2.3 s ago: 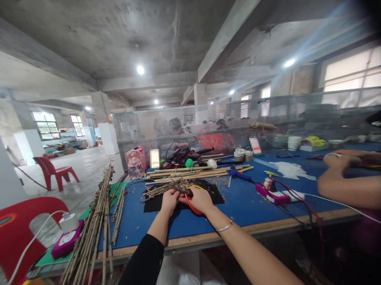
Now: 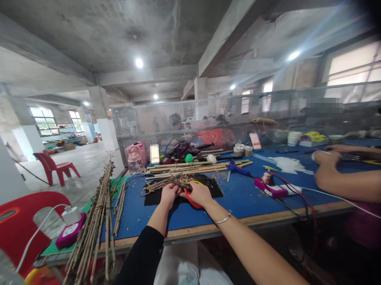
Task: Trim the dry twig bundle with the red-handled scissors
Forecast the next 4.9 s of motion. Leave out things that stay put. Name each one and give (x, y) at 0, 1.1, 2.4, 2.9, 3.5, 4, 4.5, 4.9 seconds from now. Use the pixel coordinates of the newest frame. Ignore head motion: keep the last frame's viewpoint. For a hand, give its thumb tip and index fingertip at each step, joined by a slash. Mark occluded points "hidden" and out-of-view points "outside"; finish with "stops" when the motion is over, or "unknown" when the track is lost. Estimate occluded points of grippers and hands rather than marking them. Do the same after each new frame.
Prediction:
dry twig bundle: hidden hidden hidden hidden hidden hidden (159, 181) (178, 178)
left hand: (181, 184)/(180, 185) (180, 183)/(179, 183) (178, 184)/(179, 186) (179, 182)/(180, 184) (176, 183)/(175, 184) (161, 186)/(163, 186) (160, 183)/(163, 182) (177, 178)/(178, 176)

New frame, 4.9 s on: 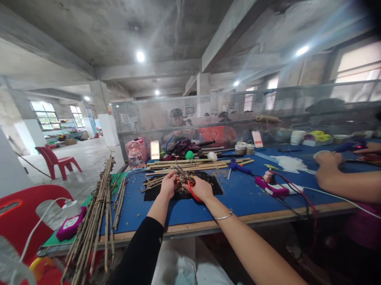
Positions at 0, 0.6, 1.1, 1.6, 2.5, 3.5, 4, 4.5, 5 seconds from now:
left hand: (177, 175)/(178, 172) (185, 181)/(184, 180) (183, 180)/(184, 179) (184, 182)/(183, 182) (182, 181)/(183, 181) (182, 182)/(184, 183) (182, 183)/(184, 183) (182, 181)/(184, 182) (182, 181)/(183, 180)

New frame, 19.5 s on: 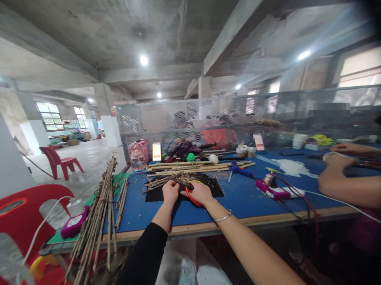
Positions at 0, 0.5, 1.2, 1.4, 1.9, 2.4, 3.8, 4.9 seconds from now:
red-handled scissors: (190, 192) (190, 191) (189, 192) (190, 192) (190, 190) (190, 192) (189, 193) (209, 201)
dry twig bundle: (180, 182) (181, 180) (180, 181) (181, 181) (181, 180) (180, 181) (179, 183) (162, 178)
left hand: (179, 184)/(180, 186) (180, 182)/(183, 184) (179, 182)/(182, 186) (179, 182)/(182, 184) (179, 182)/(182, 185) (178, 181)/(181, 182) (178, 183)/(181, 186) (157, 184)/(158, 184)
right hand: (183, 192)/(191, 188) (184, 190)/(190, 188) (183, 191)/(191, 189) (184, 191)/(191, 189) (183, 191)/(191, 186) (183, 190)/(192, 190) (183, 193)/(192, 190) (198, 199)/(202, 197)

